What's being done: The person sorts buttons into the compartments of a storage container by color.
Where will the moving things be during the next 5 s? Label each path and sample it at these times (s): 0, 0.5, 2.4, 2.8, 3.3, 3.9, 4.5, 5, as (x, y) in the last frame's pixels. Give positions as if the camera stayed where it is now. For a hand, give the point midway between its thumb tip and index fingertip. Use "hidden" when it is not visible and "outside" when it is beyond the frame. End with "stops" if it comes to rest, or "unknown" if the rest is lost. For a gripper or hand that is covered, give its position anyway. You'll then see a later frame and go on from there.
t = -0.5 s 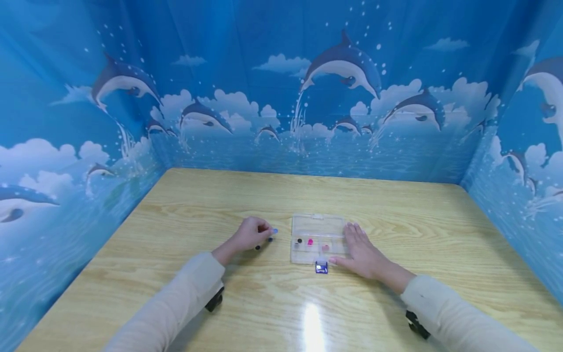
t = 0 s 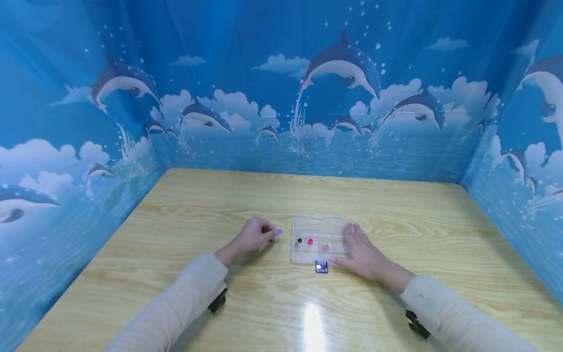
light blue button: (279, 232) (283, 233) (296, 245) (300, 246) (303, 248) (301, 257) stops
left hand: (277, 235) (281, 236) (293, 247) (296, 250) (299, 251) (299, 252) (295, 246) (293, 243)

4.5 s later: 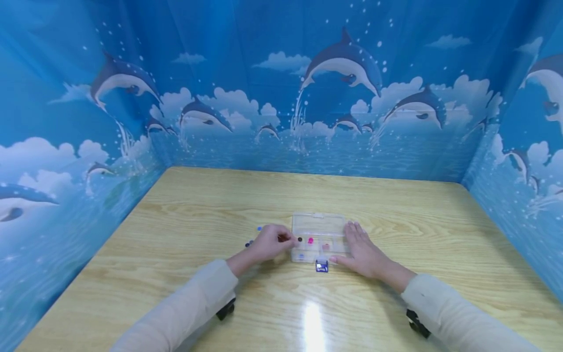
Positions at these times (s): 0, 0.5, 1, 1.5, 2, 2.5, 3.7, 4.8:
left hand: (295, 245) (293, 242) (285, 233) (275, 224) (268, 222) (262, 225) (259, 229) (259, 230)

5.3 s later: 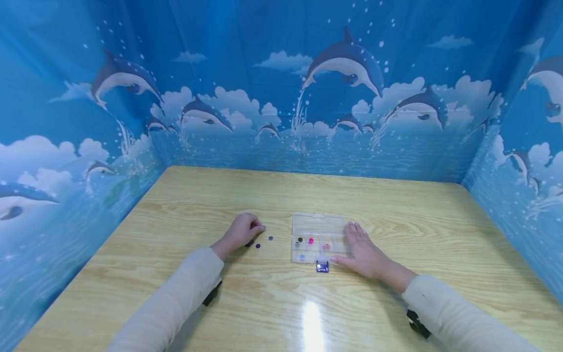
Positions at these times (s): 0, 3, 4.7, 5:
blue button: (264, 228) (291, 232) (308, 247) (309, 248)
left hand: (262, 230) (289, 234) (304, 250) (305, 252)

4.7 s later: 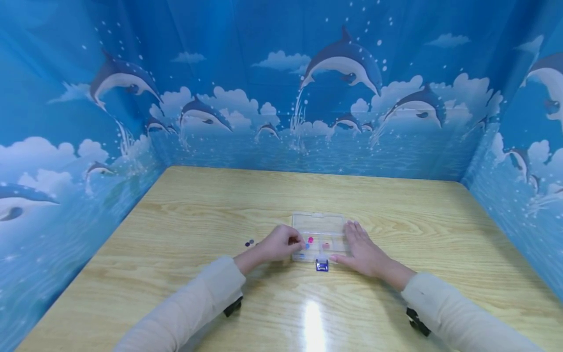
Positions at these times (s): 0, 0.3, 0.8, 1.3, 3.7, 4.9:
left hand: (303, 249) (305, 251) (305, 252) (301, 246) (259, 230) (247, 242)

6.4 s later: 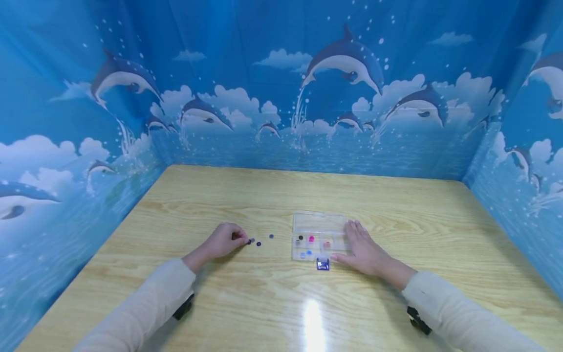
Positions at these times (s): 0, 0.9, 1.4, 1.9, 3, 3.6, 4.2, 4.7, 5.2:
dark navy button: (250, 242) (255, 241) (261, 240) (267, 238) (282, 239) (295, 239) (303, 240) (313, 241) (328, 242)
left hand: (245, 242) (252, 241) (258, 240) (263, 240) (279, 241) (291, 240) (300, 241) (310, 242) (324, 244)

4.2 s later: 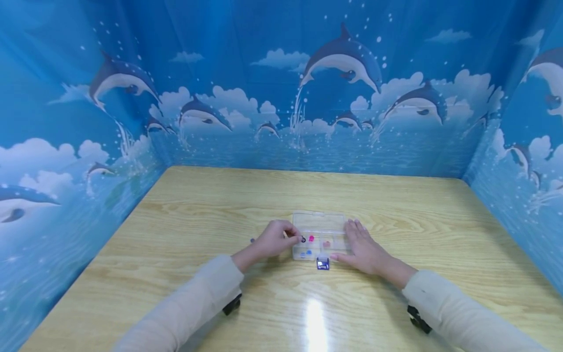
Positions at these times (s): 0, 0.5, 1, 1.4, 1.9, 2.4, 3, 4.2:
dark navy button: (303, 240) (312, 241) (327, 242) (331, 241) (335, 242) (338, 247) (335, 252) (336, 251)
left hand: (300, 240) (309, 242) (323, 243) (328, 243) (333, 243) (336, 248) (338, 247) (318, 239)

